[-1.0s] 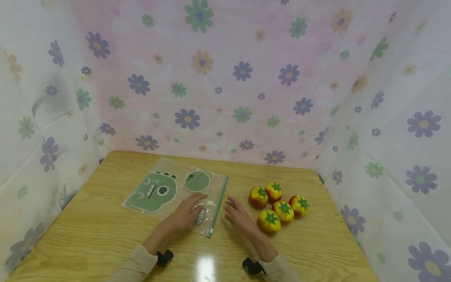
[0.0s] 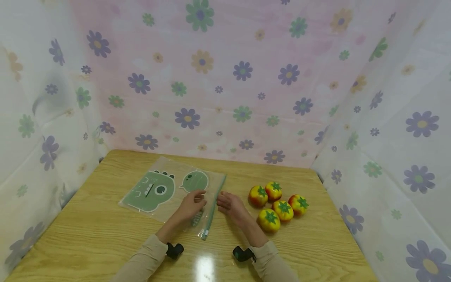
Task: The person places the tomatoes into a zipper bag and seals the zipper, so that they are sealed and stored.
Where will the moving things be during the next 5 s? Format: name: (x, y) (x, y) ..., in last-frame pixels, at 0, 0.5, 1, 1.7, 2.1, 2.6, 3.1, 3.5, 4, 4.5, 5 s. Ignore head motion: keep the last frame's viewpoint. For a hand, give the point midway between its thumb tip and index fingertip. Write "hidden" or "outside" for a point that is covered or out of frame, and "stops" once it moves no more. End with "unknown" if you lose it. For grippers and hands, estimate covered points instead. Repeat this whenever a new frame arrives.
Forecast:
left hand: (210, 198) (213, 197) (214, 196) (210, 194) (211, 193) (209, 193) (209, 192) (210, 192) (208, 189) stops
right hand: (226, 193) (217, 199) (213, 199) (213, 198) (213, 196) (214, 196) (214, 196) (215, 194) stops

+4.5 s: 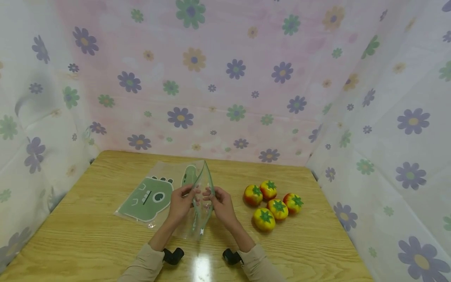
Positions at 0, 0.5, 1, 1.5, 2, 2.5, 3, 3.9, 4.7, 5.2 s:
left hand: (201, 189) (199, 189) (197, 188) (190, 184) (176, 179) (169, 178) (173, 181) (185, 187) (192, 192) (192, 190)
right hand: (211, 193) (211, 193) (212, 193) (213, 192) (218, 192) (221, 193) (222, 193) (216, 195) stops

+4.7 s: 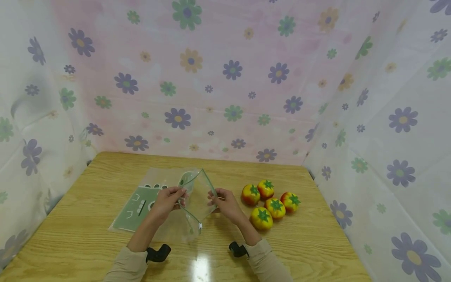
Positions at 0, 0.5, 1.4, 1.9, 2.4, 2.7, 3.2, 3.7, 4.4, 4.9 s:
right hand: (213, 196) (213, 197) (212, 197) (215, 193) (224, 188) (231, 188) (245, 197) (260, 200) (266, 216) (261, 216)

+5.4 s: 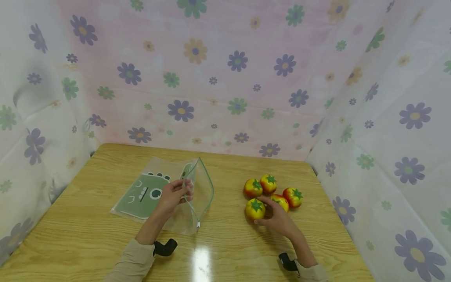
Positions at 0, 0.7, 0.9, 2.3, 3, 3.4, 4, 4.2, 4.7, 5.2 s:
yellow-red tomato: (255, 210) (250, 209) (247, 209) (236, 202) (227, 197) (221, 195) (211, 194) stops
right hand: (260, 211) (256, 209) (253, 210) (242, 204) (235, 199) (229, 196) (219, 196) (218, 196) (216, 197) (214, 198)

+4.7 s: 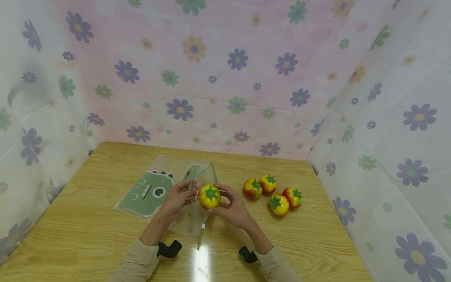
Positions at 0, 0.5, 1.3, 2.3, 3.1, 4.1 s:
yellow-red tomato: (209, 197) (207, 198) (205, 198) (204, 195) (196, 198) (197, 196)
right hand: (215, 198) (213, 198) (211, 199) (208, 195) (204, 194) (257, 179)

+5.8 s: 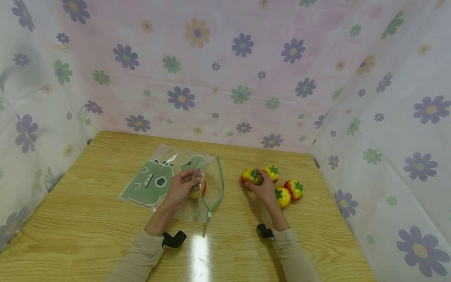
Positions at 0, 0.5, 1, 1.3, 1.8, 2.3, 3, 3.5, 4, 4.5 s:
yellow-red tomato: (250, 179) (247, 178) (243, 179) (239, 178) (230, 181) (223, 188) (216, 192) (213, 191) (210, 191) (208, 192)
right hand: (256, 176) (252, 177) (248, 177) (244, 177) (237, 182) (230, 188) (222, 192) (218, 191) (212, 191) (211, 192)

